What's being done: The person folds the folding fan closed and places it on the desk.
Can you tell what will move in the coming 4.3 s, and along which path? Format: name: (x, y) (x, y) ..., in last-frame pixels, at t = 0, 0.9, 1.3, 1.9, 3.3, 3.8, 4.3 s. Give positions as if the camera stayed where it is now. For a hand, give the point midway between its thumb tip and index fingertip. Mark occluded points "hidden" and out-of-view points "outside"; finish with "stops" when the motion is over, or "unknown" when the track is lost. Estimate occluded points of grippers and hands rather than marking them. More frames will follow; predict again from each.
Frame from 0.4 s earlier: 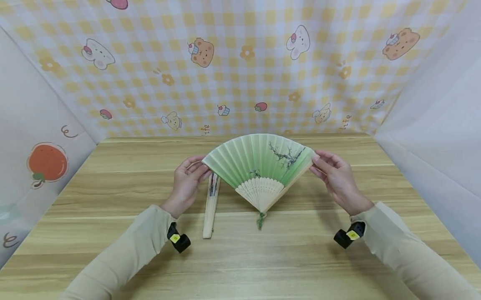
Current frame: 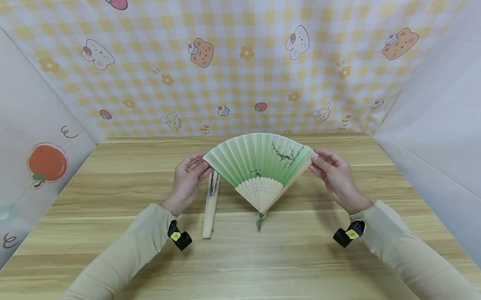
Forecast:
left hand: (203, 159) (207, 156) (209, 155) (213, 153) (226, 148) (230, 148) (235, 148)
right hand: (312, 153) (308, 152) (306, 152) (301, 152) (295, 152) (292, 152) (289, 152)

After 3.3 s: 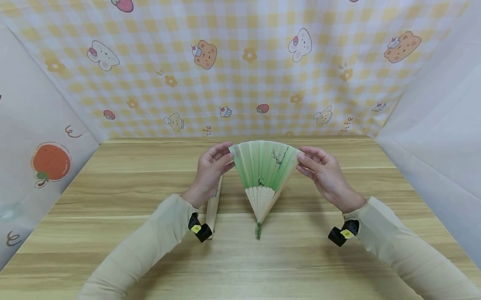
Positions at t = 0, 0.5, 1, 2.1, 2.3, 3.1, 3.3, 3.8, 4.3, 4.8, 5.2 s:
green folding fan with tassel: (262, 182) (262, 183) (263, 183) (265, 187) (265, 188) (263, 190) (263, 190) (264, 193) (264, 196) stops
left hand: (229, 149) (233, 149) (238, 149) (244, 152) (245, 152) (244, 154) (243, 154) (248, 156) (253, 158) (255, 159) (257, 159)
right hand: (298, 153) (295, 153) (292, 153) (290, 154) (289, 154) (287, 155) (287, 156) (285, 158) (283, 160) stops

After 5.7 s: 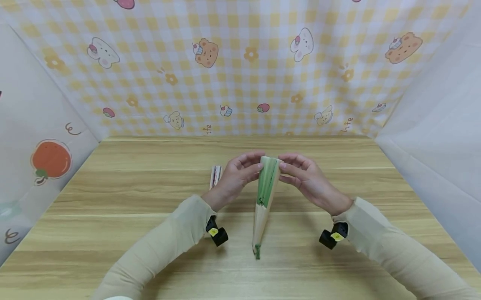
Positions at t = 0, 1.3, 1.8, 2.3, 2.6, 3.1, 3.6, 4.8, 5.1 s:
green folding fan with tassel: (265, 199) (262, 201) (262, 202) (262, 202) (262, 202) (261, 204) (259, 208) (254, 198) (254, 198)
left hand: (261, 160) (260, 161) (261, 162) (260, 162) (260, 163) (260, 165) (260, 167) (252, 162) (250, 165)
right hand: (278, 162) (275, 164) (276, 164) (276, 164) (276, 164) (274, 165) (270, 165) (257, 162) (255, 165)

